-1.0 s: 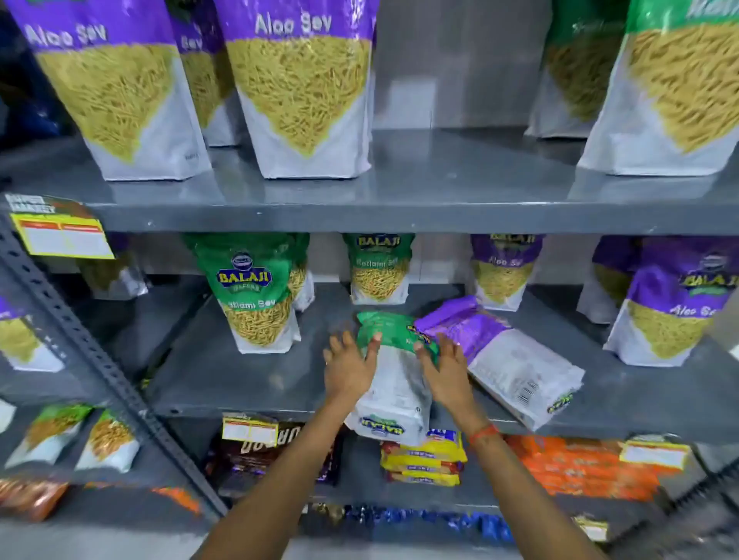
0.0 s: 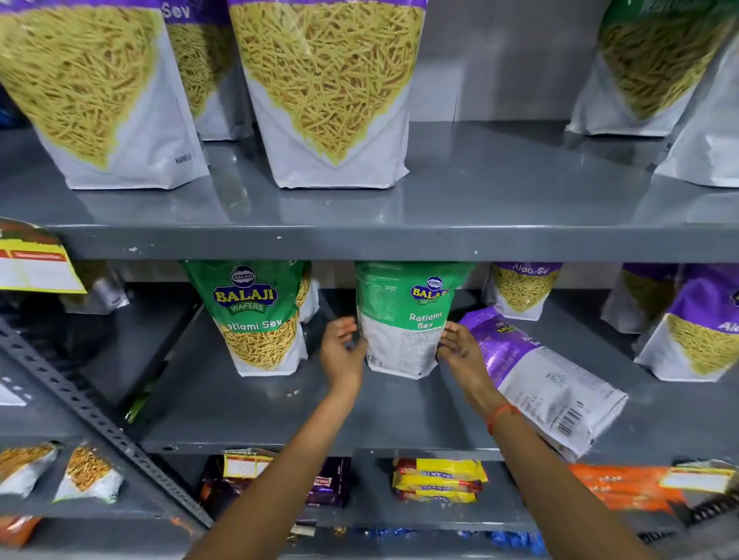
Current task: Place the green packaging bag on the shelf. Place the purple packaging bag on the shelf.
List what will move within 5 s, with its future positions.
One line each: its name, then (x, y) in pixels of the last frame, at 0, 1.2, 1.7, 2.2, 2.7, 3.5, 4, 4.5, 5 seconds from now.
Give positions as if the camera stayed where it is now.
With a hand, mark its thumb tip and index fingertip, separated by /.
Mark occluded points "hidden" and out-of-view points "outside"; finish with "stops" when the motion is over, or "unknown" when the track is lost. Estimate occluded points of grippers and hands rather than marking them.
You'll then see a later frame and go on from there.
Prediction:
green Balaji Ratlami Sev bag: (404, 318) (388, 316) stops
purple Balaji Aloo Sev bag: (543, 381) (543, 381) (539, 373) (540, 375) (549, 314) (553, 322) (576, 312) stops
purple Balaji Aloo Sev bag: (699, 323) (699, 323) (699, 323) (699, 323) (699, 323) (699, 323) (699, 323) (709, 316) (730, 347)
left hand: (365, 343)/(354, 325) (355, 325)/(359, 323) (474, 356)/(446, 348) (577, 401)/(570, 396) (521, 330)/(523, 318) (541, 340)/(538, 329) (564, 313)/(506, 286) (700, 364)/(636, 319) outside/(696, 390)
right hand: (434, 351)/(438, 331) (404, 355)/(423, 322) (508, 337)/(509, 305) (577, 360)/(584, 374) (589, 346)/(588, 323) (574, 364)/(586, 344) (623, 348)/(649, 313) outside outside

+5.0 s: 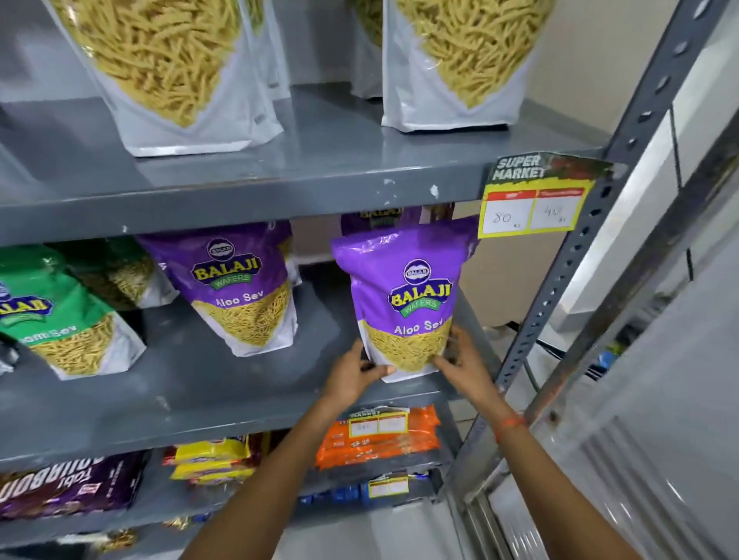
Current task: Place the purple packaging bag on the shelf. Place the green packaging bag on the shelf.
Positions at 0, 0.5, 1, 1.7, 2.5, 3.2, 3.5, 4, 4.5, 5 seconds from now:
green Balaji Ratlami Sev bag: (48, 316) (48, 316) (48, 316) (48, 316) (48, 316) (48, 316) (59, 314) (49, 370) (12, 376) outside
purple Balaji Aloo Sev bag: (234, 286) (234, 286) (234, 286) (244, 295) (245, 334) (211, 340) stops
purple Balaji Aloo Sev bag: (408, 300) (417, 313) (419, 320) stops
left hand: (396, 371)/(379, 344) (400, 385)/(388, 354) (372, 352)/(335, 312) (234, 349)/(230, 321) (226, 415)/(225, 384) (8, 367)/outside (50, 367)/(51, 345) (22, 445)/(27, 421) outside outside
right hand: (431, 358)/(439, 330) (440, 379)/(448, 348) (415, 369)/(419, 342) (252, 331)/(273, 324) (256, 412)/(280, 383) (33, 364)/(67, 336) (68, 343)/(99, 329) (63, 423)/(75, 414) (71, 377)/(74, 377) outside

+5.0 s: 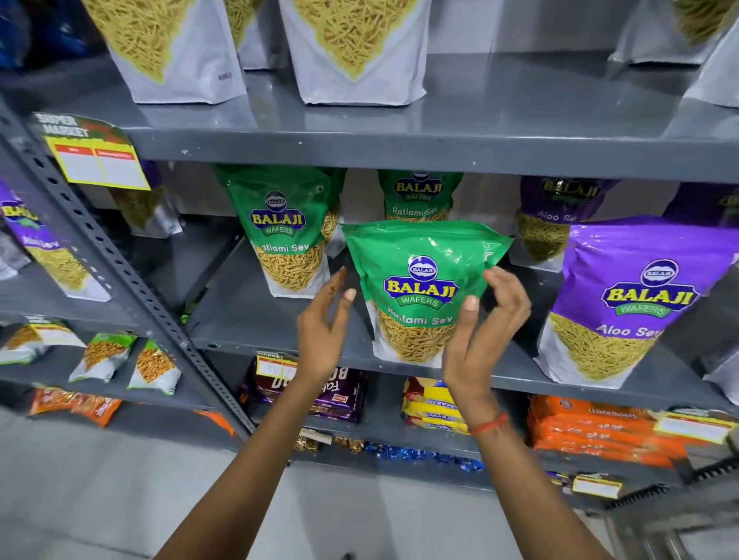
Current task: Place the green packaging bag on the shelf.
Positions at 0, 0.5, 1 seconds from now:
green Balaji Ratlami Sev bag: (283, 231) (282, 233) (281, 259)
left hand: (352, 292)/(343, 268) (264, 264)/(230, 244) (251, 318)/(252, 300)
right hand: (478, 295)/(484, 273) (293, 280)/(317, 255) (292, 323)/(309, 294)

